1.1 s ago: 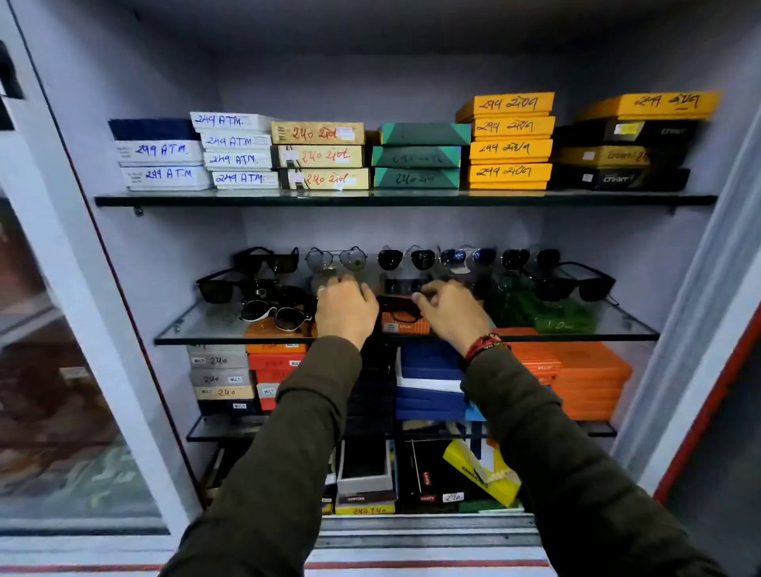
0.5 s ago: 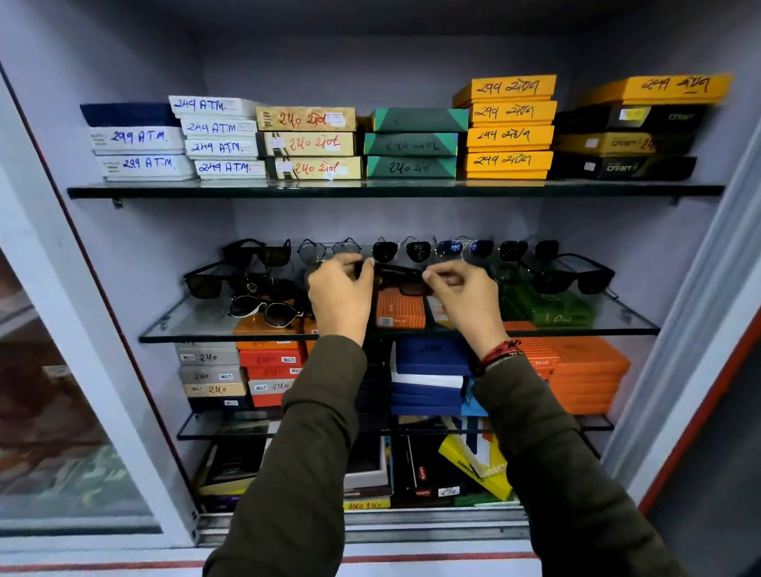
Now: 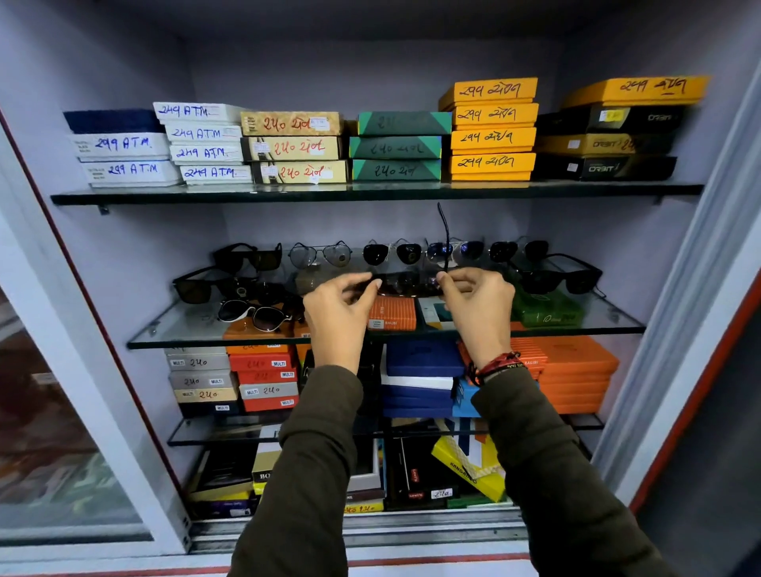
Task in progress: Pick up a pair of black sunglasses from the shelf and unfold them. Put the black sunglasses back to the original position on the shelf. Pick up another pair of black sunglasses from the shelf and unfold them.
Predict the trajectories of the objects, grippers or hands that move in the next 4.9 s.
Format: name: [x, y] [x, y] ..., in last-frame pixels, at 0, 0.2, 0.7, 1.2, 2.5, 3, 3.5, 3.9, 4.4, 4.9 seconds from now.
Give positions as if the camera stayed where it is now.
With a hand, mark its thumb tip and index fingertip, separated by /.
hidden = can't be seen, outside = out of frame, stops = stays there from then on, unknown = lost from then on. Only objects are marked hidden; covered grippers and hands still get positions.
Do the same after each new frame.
black sunglasses: [404, 284] [413, 285] [461, 282] [465, 283] [443, 281] stops
black sunglasses: [258, 292] [258, 292] [258, 292] [258, 292] [300, 303] [353, 270] [374, 280] [382, 280] stops
left hand: [375, 280]/[366, 272] [374, 268]/[370, 271] [433, 276]/[426, 272] [443, 268]/[435, 272] [285, 269]/[266, 273] [332, 260]/[317, 254] [329, 256]/[327, 269] [346, 267]/[342, 271] [348, 272]/[349, 279] [274, 261]/[272, 266]
right hand: [444, 271]/[445, 278] [458, 274]/[458, 279] [507, 283]/[504, 272] [507, 277]/[508, 271] [321, 301]/[320, 299] [381, 264]/[386, 259] [410, 265]/[413, 264] [423, 276]/[419, 264] [417, 279]/[415, 275] [344, 293]/[348, 296]

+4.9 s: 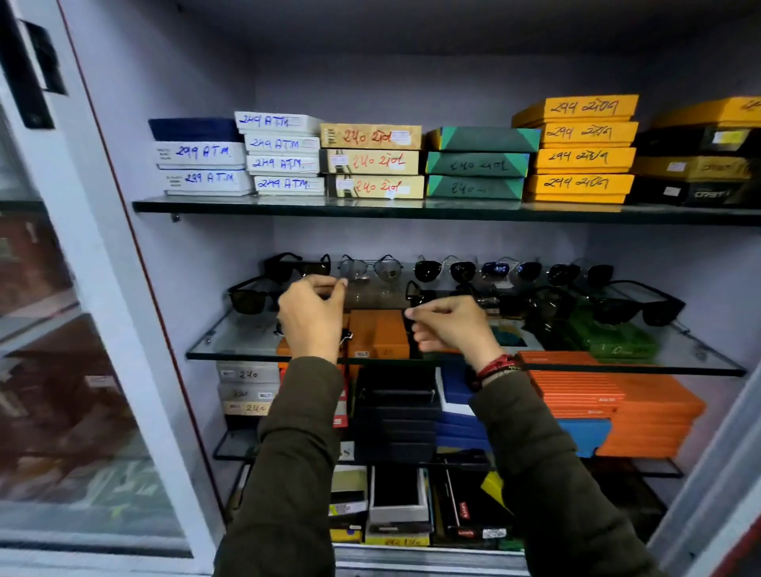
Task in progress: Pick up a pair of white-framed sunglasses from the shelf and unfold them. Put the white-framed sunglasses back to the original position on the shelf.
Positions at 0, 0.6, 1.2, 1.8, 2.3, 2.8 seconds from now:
white-framed sunglasses: [307, 331] [306, 332] [333, 307] [344, 311] [356, 305] [361, 302]
left hand: [338, 277]/[334, 282] [292, 299]/[282, 323] [305, 296]/[297, 284] [301, 289]/[298, 294] [324, 299]/[317, 294] [331, 277]/[327, 272]
right hand: [407, 313]/[410, 317] [327, 337]/[329, 331] [364, 307]/[372, 304] [391, 295]/[393, 298] [395, 305]/[394, 300] [419, 285]/[424, 276]

